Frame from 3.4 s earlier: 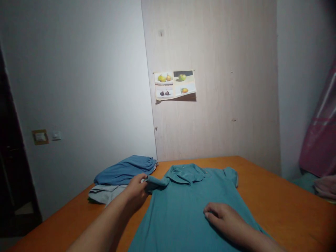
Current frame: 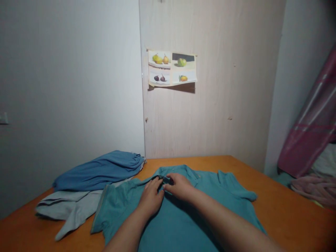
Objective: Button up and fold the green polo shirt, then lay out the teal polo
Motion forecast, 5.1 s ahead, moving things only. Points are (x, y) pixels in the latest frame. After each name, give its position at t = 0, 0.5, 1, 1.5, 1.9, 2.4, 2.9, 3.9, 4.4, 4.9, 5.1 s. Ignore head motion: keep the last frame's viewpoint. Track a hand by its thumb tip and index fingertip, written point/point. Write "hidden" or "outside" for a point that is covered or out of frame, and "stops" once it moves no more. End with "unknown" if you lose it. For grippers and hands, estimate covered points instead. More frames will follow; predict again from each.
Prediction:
teal-green polo shirt: (177, 223) (178, 226) (176, 228) (176, 228) (179, 226) (178, 227) (176, 231) (178, 233) (178, 227) (178, 231) (179, 234)
left hand: (162, 190)/(163, 181) (162, 194)/(158, 184) (162, 195)/(159, 182) (161, 194)/(156, 184) (153, 189)/(146, 184) (127, 177)/(123, 176) (104, 195)/(96, 202) (89, 213)/(87, 214) (101, 198)/(99, 195) (108, 192)/(104, 199) (99, 192)/(99, 198)
right hand: (166, 184)/(166, 178) (180, 179)/(179, 180) (174, 181)/(171, 181) (170, 188)/(172, 179) stops

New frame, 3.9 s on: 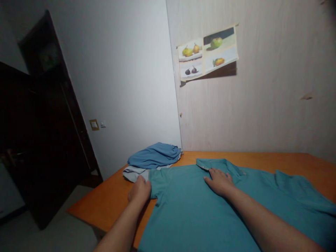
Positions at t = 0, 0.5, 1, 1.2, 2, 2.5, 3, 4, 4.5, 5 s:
teal-green polo shirt: (215, 218) (215, 214) (216, 216) (217, 219) (213, 218) (211, 215) (214, 214) (220, 227) (220, 216) (222, 225)
left hand: (147, 182)/(146, 182) (153, 174)/(151, 172) (156, 171)/(154, 175) (151, 170)/(151, 173) (172, 173)/(171, 171) (185, 173)/(180, 174) (196, 173)/(188, 168) (193, 180)/(188, 179) (204, 181)/(203, 178) (209, 182)/(208, 180)
right hand: (205, 177)/(209, 171) (206, 178)/(209, 172) (206, 177)/(209, 171) (206, 178)/(209, 171) (205, 177)/(209, 171) (209, 168)/(209, 167) (238, 158)/(233, 161) (263, 175)/(255, 175) (238, 169)/(236, 172) (233, 174)/(240, 183)

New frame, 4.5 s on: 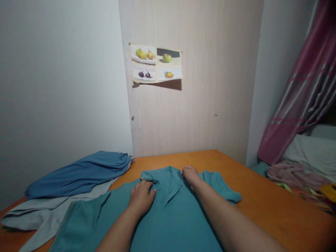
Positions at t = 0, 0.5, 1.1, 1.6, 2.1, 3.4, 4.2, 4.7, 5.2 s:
teal-green polo shirt: (168, 223) (169, 232) (168, 230) (168, 228) (167, 228) (166, 223) (165, 232) stops
left hand: (154, 190)/(153, 186) (159, 191)/(158, 188) (164, 196)/(161, 187) (163, 196)/(161, 190) (163, 196)/(161, 188) (158, 196)/(159, 187) (160, 196)/(160, 187) (160, 196)/(160, 187) (148, 187)/(150, 186)
right hand: (182, 170)/(181, 173) (179, 176)/(183, 183) (176, 173)/(177, 176) (176, 171)/(179, 174) (167, 184)/(163, 172) (168, 183)/(168, 174) (165, 189)/(158, 185) (163, 193)/(161, 181) (162, 192)/(160, 181)

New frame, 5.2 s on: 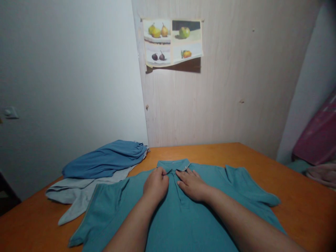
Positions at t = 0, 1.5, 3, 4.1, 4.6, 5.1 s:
teal-green polo shirt: (182, 220) (181, 222) (182, 224) (185, 227) (186, 228) (185, 226)
left hand: (163, 177)/(166, 176) (171, 181)/(168, 177) (180, 185)/(171, 172) (169, 178)/(171, 176) (172, 187)/(174, 189) (181, 192)/(175, 195)
right hand: (178, 183)/(175, 172) (179, 183)/(176, 173) (177, 178)/(176, 170) (174, 192)/(183, 191) (184, 188)/(185, 189) (186, 187)/(185, 187)

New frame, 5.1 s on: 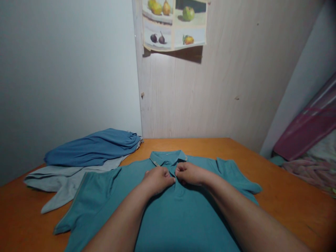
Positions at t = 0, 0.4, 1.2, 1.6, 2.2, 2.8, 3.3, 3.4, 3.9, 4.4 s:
left hand: (173, 181)/(168, 184) (178, 183)/(170, 183) (170, 184)/(172, 183) (170, 181)/(171, 183) (172, 179)/(172, 180) (172, 178)/(172, 178) (172, 178)/(170, 173) (172, 178)/(168, 171) stops
right hand: (178, 177)/(178, 177) (171, 177)/(178, 176) (179, 180)/(182, 180) stops

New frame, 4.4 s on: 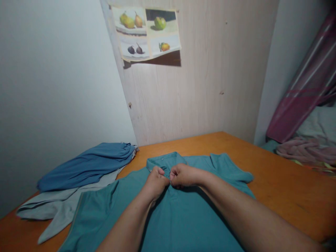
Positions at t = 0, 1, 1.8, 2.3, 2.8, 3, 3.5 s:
teal-green polo shirt: (172, 216) (171, 216) (171, 216) (172, 214) (174, 211) stops
left hand: (171, 181)/(164, 174) (168, 186)/(168, 173) (166, 179)/(169, 180) (163, 179)/(167, 177) (162, 180)/(163, 177) (164, 180)/(164, 177) (165, 176)/(165, 176)
right hand: (175, 185)/(173, 185) (173, 182)/(174, 184) (172, 175)/(165, 170) (170, 175)/(164, 174) unknown

